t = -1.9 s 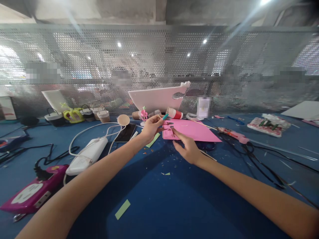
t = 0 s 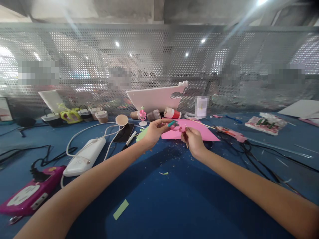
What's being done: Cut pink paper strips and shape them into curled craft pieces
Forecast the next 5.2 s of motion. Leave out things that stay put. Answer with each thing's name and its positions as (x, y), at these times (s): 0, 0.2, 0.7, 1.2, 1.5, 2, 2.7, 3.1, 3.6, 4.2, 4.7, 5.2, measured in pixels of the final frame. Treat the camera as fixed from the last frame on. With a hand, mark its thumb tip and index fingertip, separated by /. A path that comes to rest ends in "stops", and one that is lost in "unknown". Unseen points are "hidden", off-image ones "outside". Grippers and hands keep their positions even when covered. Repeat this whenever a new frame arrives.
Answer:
pink paper spiral on a wooden stick: (180, 129) (179, 129) (177, 132) (172, 129) (170, 124) (168, 123) stops
left hand: (173, 126)/(173, 122) (170, 122)/(170, 121) (166, 120)/(165, 115) (166, 118)/(162, 107) (173, 132)/(172, 116) (172, 128)/(170, 120) (175, 131)/(174, 122) (165, 119)/(170, 119) (173, 138)/(175, 128) (174, 133)/(175, 128) (177, 135)/(177, 128) (174, 134)/(174, 125)
right hand: (183, 125)/(183, 132) (183, 125)/(183, 126) (181, 126)/(177, 138) (175, 131)/(177, 138) (172, 133)/(176, 137) (171, 133)/(174, 140) stops

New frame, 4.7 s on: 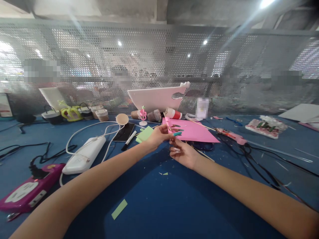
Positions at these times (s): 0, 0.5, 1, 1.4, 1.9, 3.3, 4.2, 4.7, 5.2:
left hand: (177, 135)/(177, 129) (174, 135)/(174, 125) (177, 137)/(177, 127) (179, 139)/(182, 128) (179, 139)/(181, 128) (171, 133)/(174, 133) (173, 135)/(174, 130) (170, 127)/(174, 125) (172, 133)/(175, 125)
right hand: (171, 137)/(173, 139) (171, 136)/(174, 139) (174, 140)/(183, 143) (175, 143)/(183, 144) (175, 144)/(185, 145) (172, 139)/(181, 142) (168, 140)/(176, 144) (168, 139)/(176, 146) (170, 139)/(179, 144)

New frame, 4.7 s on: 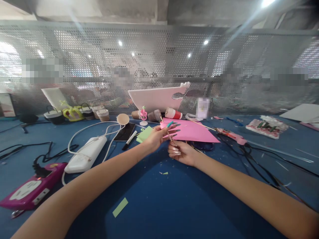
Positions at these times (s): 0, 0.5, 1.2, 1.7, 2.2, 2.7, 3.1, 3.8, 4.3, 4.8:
left hand: (170, 127)/(174, 125) (172, 133)/(175, 125) (170, 133)/(163, 126) (170, 128)/(160, 123) (167, 133)/(168, 135) (165, 128)/(168, 111) (166, 132)/(173, 124) (167, 132)/(168, 122) (171, 132)/(173, 123) (166, 128)/(171, 122)

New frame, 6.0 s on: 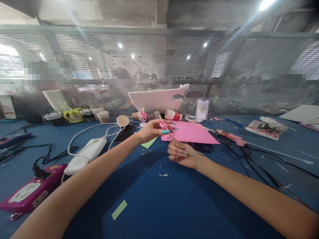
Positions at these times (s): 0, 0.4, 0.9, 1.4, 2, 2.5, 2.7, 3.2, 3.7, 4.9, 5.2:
left hand: (168, 133)/(170, 124) (170, 133)/(169, 125) (170, 130)/(169, 125) (169, 128)/(167, 124) (175, 138)/(177, 127) (170, 140)/(173, 131) (171, 138)/(172, 130) (172, 140)/(173, 137) (172, 138)/(171, 136) (163, 133)/(158, 124) (167, 136)/(162, 124)
right hand: (171, 140)/(182, 147) (171, 140)/(182, 147) (172, 136)/(182, 147) (172, 135)/(179, 146) (172, 136)/(180, 148) (173, 135)/(178, 144) (173, 135)/(177, 142) (171, 136)/(175, 146) (169, 137)/(176, 147) (169, 139)/(171, 144) (174, 138)/(179, 127)

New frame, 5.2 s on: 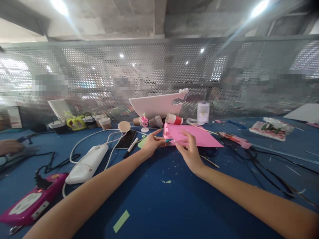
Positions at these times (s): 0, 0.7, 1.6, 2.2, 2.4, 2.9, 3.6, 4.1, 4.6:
pink paper spiral on a wooden stick: (167, 132) (167, 134) (177, 140) (175, 138) (174, 139) (179, 138) (170, 135) (171, 135) (169, 133)
left hand: (168, 140)/(164, 129) (172, 144)/(169, 132) (176, 151)/(176, 136) (174, 148)/(174, 136) (173, 147)/(174, 136) (178, 152)/(178, 143) (175, 145)/(168, 133) (175, 144)/(168, 133) (172, 141)/(166, 132)
right hand: (176, 142)/(181, 131) (166, 153)/(175, 132) (181, 137)/(180, 122) (183, 135)/(181, 122) (186, 129)/(182, 121) (185, 127)/(183, 126) (175, 140)/(176, 135) (174, 143)/(175, 140) (177, 140)/(179, 137)

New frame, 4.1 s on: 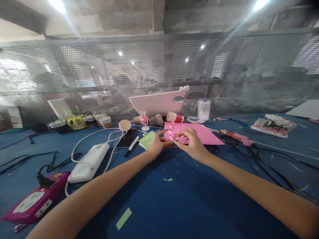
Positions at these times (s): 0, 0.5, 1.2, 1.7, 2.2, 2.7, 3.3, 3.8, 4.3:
pink paper spiral on a wooden stick: (172, 133) (170, 131) (171, 131) (171, 130) (171, 130) (168, 130) (165, 128) (157, 123) (154, 124)
left hand: (176, 142)/(169, 131) (173, 139)/(167, 130) (174, 141)/(170, 132) (173, 142)/(171, 135) (173, 141)/(170, 131) (172, 139)/(166, 131) (171, 138)/(165, 132) (163, 133)/(156, 128) (159, 134)/(154, 129)
right hand: (176, 141)/(176, 138) (178, 138)/(180, 135) (177, 138)/(176, 137) (178, 138)/(176, 137) (181, 135)/(179, 133) (179, 137)/(179, 134) (176, 142)/(177, 139) (178, 145)/(179, 138) (181, 144)/(174, 136)

